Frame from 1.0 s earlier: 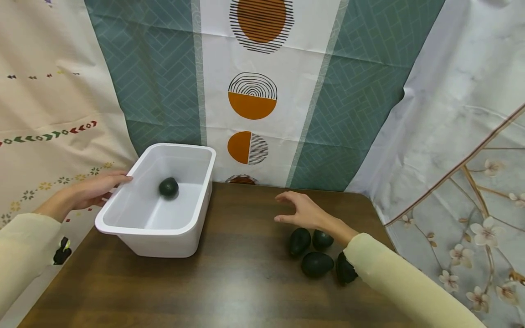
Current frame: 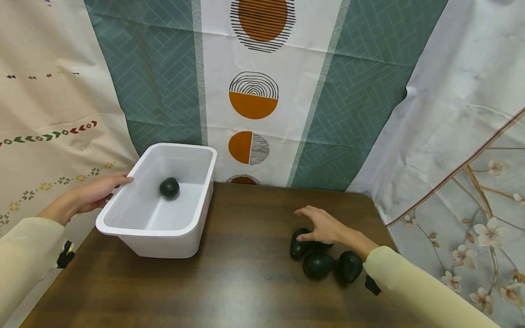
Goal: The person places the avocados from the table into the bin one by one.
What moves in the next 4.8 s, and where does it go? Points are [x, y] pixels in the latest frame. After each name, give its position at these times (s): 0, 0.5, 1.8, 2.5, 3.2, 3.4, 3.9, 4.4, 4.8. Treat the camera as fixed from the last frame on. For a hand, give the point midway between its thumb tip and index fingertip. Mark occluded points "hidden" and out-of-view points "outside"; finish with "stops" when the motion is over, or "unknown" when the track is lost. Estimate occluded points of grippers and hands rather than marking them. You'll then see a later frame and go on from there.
dark green avocado: [300, 243] [300, 243] [293, 242] [293, 241] [276, 237] [270, 236] [256, 233] [246, 230] [238, 229]
right hand: [293, 226] [294, 234] [291, 241] [290, 241] [272, 237] [265, 236] [252, 234] [242, 231] [234, 230]

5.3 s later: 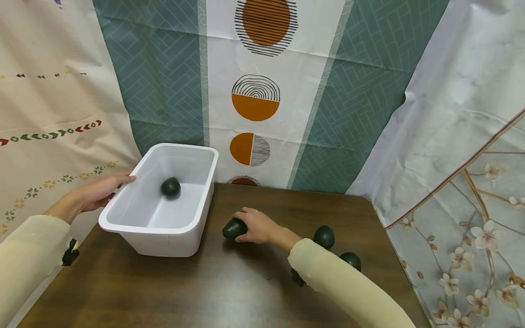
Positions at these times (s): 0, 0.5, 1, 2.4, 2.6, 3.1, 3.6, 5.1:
dark green avocado: [235, 229] [233, 220] [231, 210] [227, 191] [223, 190] [215, 187] [205, 186] [180, 186]
right hand: [230, 229] [228, 221] [226, 211] [220, 192] [219, 190] [210, 187] [199, 186] [174, 187]

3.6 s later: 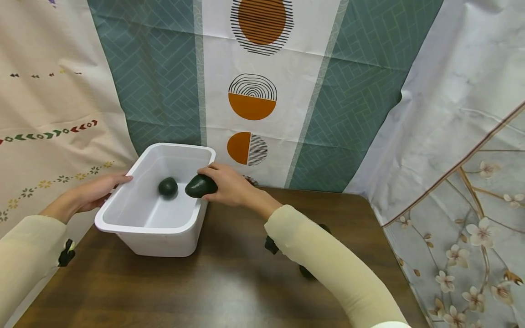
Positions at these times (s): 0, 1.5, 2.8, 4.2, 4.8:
dark green avocado: [201, 186] [175, 186] [176, 170] [160, 215] [160, 215]
right hand: [196, 186] [170, 187] [180, 170] [199, 180] [212, 187]

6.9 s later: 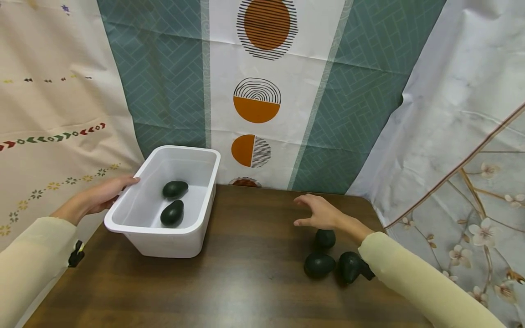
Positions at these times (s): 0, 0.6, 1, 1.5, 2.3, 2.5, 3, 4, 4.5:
right hand: [292, 213] [310, 220] [319, 223] [325, 233] [318, 235] [317, 237] stops

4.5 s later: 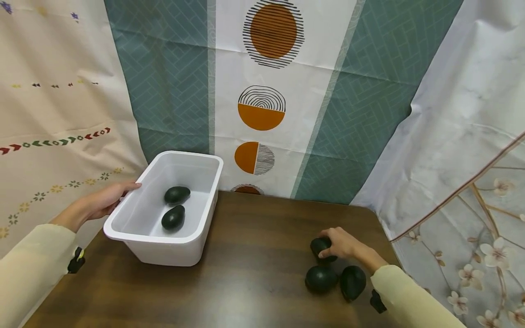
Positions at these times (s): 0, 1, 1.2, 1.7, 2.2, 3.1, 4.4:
dark green avocado: [322, 249] [299, 236] [292, 232] [277, 227] [264, 227] [249, 226] [239, 219]
right hand: [316, 248] [294, 236] [287, 233] [271, 228] [259, 228] [244, 228] [234, 220]

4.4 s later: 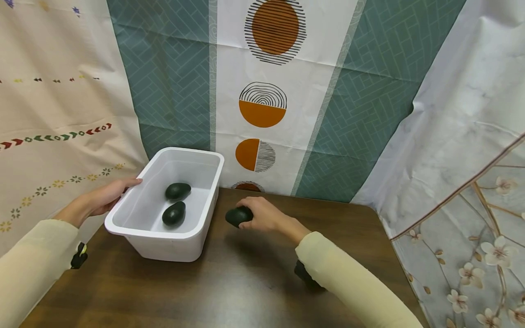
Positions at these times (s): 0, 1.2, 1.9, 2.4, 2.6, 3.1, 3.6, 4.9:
dark green avocado: [240, 216] [231, 191] [218, 190] [203, 191] [196, 193] [188, 197] [186, 192] [196, 173]
right hand: [235, 217] [227, 192] [214, 190] [198, 191] [193, 194] [185, 198] [183, 192] [194, 173]

